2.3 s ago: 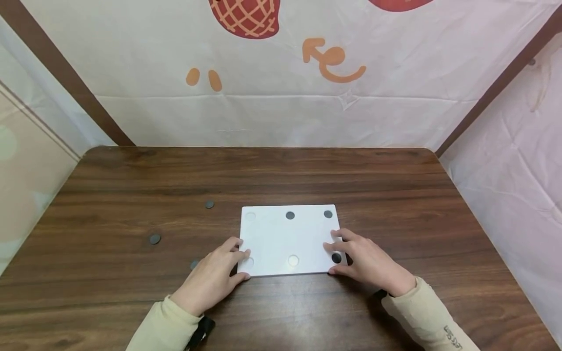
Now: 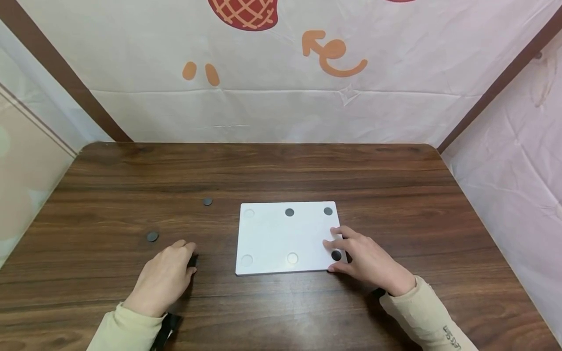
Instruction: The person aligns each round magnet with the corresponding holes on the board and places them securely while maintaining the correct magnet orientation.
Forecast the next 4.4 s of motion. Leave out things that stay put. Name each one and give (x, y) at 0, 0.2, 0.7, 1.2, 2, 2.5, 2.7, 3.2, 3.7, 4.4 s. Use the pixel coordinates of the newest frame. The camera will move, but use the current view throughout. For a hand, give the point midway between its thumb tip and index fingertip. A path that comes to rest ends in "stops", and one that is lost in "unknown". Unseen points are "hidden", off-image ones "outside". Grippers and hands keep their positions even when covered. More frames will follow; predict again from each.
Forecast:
round dark gray magnet: (192, 261) (193, 261) (192, 261) (193, 261) (197, 258) (205, 257) (208, 255) (215, 253) (221, 251) (233, 251)
left hand: (186, 265) (186, 267) (186, 266) (185, 265) (189, 260) (197, 259) (200, 257) (206, 255) (212, 253) (221, 254)

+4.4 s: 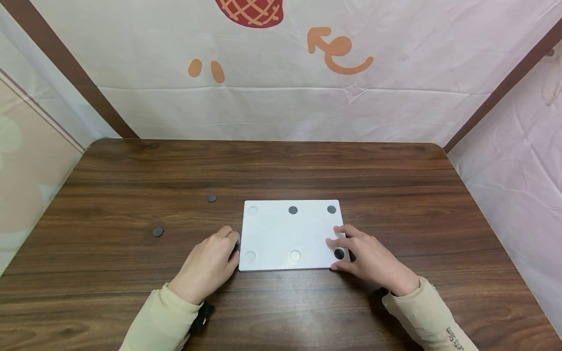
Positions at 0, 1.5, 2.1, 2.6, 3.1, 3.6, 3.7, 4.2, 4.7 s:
round dark gray magnet: (236, 248) (251, 257) stops
left hand: (225, 250) (239, 262) (239, 263) (235, 259) (221, 249) (207, 241) (204, 239) (186, 232) (175, 229)

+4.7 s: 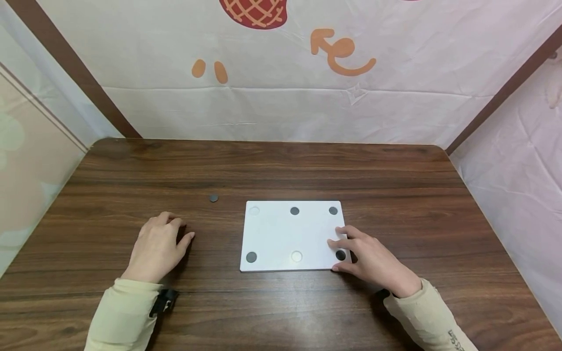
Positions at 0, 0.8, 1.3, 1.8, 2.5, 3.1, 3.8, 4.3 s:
round dark gray magnet: hidden hidden (164, 230) (164, 230) (171, 232) (193, 229) (222, 229) (237, 232)
left hand: (177, 229) (161, 226) (157, 232) (156, 232) (164, 233) (186, 229) (212, 228) (226, 233)

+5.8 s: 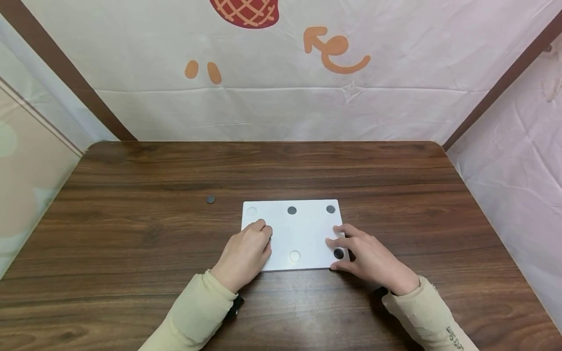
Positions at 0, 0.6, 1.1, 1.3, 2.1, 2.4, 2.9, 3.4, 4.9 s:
left hand: (254, 243) (271, 250) (282, 256) (283, 255) (284, 257) (284, 257) (277, 252) (261, 239) (208, 205)

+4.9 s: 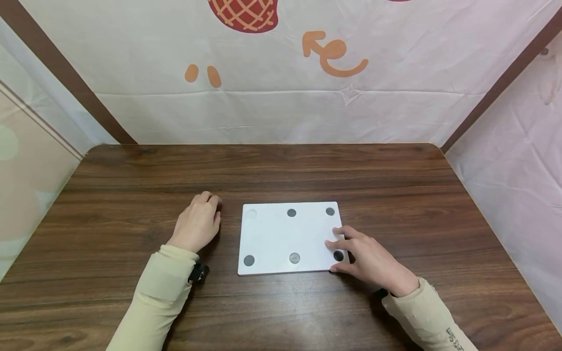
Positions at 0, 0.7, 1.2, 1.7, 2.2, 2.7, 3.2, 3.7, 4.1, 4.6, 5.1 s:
round dark gray magnet: hidden hidden hidden (212, 205) (217, 206) (228, 206) (240, 209) (249, 209) (251, 211) (252, 211) hidden
left hand: (208, 208) (205, 204) (203, 206) (202, 206) (208, 205) (220, 206) (231, 209) (239, 210) (243, 212) (243, 212) unknown

